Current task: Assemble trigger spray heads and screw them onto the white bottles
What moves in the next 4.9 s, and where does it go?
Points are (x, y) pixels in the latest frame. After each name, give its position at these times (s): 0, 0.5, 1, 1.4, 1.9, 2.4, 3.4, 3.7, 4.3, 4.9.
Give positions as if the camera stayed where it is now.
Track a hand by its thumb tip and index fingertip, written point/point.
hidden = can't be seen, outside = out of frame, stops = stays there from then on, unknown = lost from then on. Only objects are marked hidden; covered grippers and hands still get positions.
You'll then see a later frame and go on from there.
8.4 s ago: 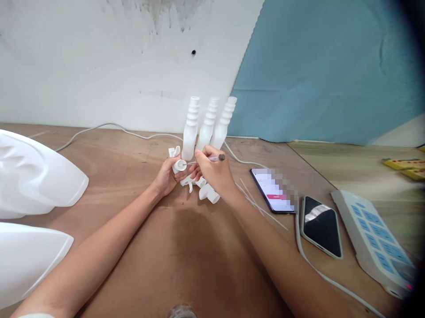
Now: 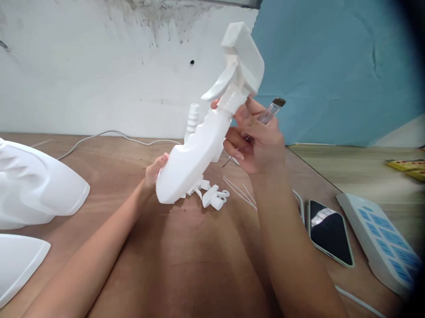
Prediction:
clear-handled screwdriver: (262, 120) (266, 157) (269, 176) (270, 186) (274, 184) (278, 187) (251, 210) (246, 217) (232, 237) (236, 246)
white plastic bottle: (193, 159) (153, 137) (161, 133) (171, 134) stops
white trigger spray head: (200, 185) (200, 185) (200, 185) (200, 185) (200, 185) (198, 180) (181, 172) stops
white trigger spray head: (213, 198) (213, 198) (213, 198) (213, 198) (213, 198) (205, 209) (184, 187) stops
white trigger spray head: (239, 66) (244, 128) (246, 156) (247, 169) (260, 166) (259, 167) (210, 209) (190, 201) (193, 207) (196, 212)
small white washer: hidden hidden hidden hidden hidden (215, 200) (208, 187) stops

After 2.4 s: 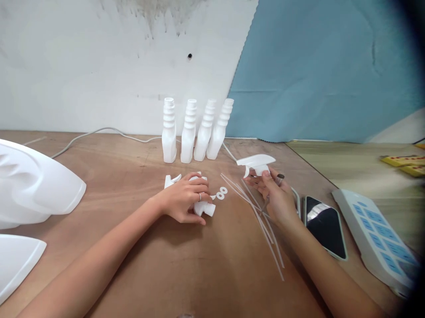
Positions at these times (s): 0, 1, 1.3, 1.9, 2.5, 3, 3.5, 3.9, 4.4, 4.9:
clear-handled screwdriver: (276, 184) (249, 207) (244, 214) (230, 234) (234, 243) (221, 242) (237, 234) (232, 241) (221, 246) (228, 252)
white trigger spray head: (196, 178) (178, 169) stops
white trigger spray head: (203, 207) (181, 185) stops
white trigger spray head: (257, 164) (208, 208) (187, 199) (191, 205) (194, 210) (191, 206) (193, 217) (189, 216) (187, 213) (192, 214)
small white washer: (213, 197) (206, 184) stops
left hand: (257, 223)/(264, 204) (263, 199)/(264, 194) (235, 179)/(240, 189) (248, 190)/(243, 197) (252, 195)/(246, 203) (247, 194)/(243, 198) (256, 206)/(249, 209) (250, 200)/(245, 207) (248, 193)/(245, 203) (250, 191)/(249, 201)
right hand: (313, 170)/(308, 166) (282, 194)/(267, 198) (304, 188)/(284, 209) (274, 229)/(267, 228) (275, 232)/(270, 244) (265, 236)/(262, 245) (281, 228)/(284, 246) (273, 229)/(262, 238) (265, 236)/(250, 230) (264, 236)/(250, 225)

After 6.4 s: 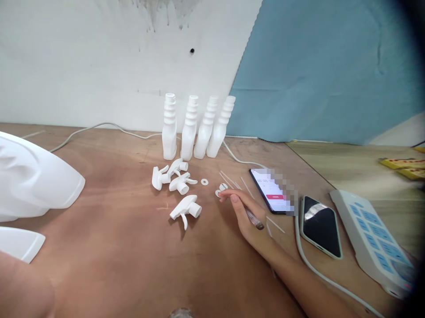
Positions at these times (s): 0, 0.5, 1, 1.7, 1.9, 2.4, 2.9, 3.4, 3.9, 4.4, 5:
clear-handled screwdriver: (249, 213) (251, 214) (228, 184) (275, 163) (269, 164) (245, 161) (272, 162) (337, 116) (308, 129) (285, 142) (268, 154)
white plastic bottle: (40, 176) (40, 176) (166, 224) (192, 201) (187, 197) (178, 200) (165, 197) (124, 134) (145, 129) (158, 126) (163, 126)
white trigger spray head: hidden hidden (171, 142) (251, 128) (246, 129) (226, 140) (277, 115) (410, 94) (368, 64) (283, 99) (234, 132)
translucent dip tube: hidden hidden hidden hidden hidden hidden hidden (304, 145) (274, 184) (265, 199) (255, 205)
right hand: (285, 195)/(273, 194) (285, 194)/(274, 192) (256, 180)/(242, 171) (292, 146)/(288, 153) (286, 159)/(280, 145) (272, 152)/(270, 150) (306, 146)/(288, 132) outside (405, 90)/(376, 89) (338, 120)/(341, 131) (295, 139)/(302, 155)

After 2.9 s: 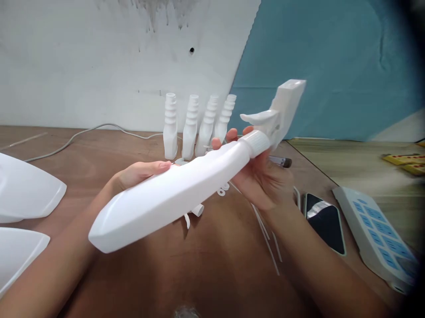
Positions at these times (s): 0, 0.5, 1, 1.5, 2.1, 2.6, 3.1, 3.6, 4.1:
clear-handled screwdriver: (274, 161) (339, 114) (310, 127) (287, 140) (270, 153) (246, 160) (261, 158) (260, 212) (252, 234)
white plastic bottle: (169, 196) (126, 135) (146, 130) (159, 127) (164, 126) stops
white trigger spray head: (279, 113) (412, 90) (369, 61) (284, 97) (236, 131) (202, 168) (224, 217) (202, 200) (206, 204)
translucent dip tube: hidden (306, 143) (276, 182) (267, 198) (258, 204) (257, 202) (263, 208) hidden hidden
left hand: (225, 165)/(241, 180) (163, 135)/(177, 135) (204, 147)/(189, 136) (213, 151)/(207, 139) (212, 146)/(211, 139) (256, 163)/(251, 161) (278, 207)/(274, 209) (249, 187)/(251, 199) (258, 191)/(252, 202)
right hand: (308, 144)/(289, 130) outside (407, 85)/(378, 86) (340, 117)/(342, 128) (296, 137)/(304, 154) (274, 154)/(269, 160) (292, 143)/(291, 142) (314, 198)/(296, 210) (284, 210)/(287, 229)

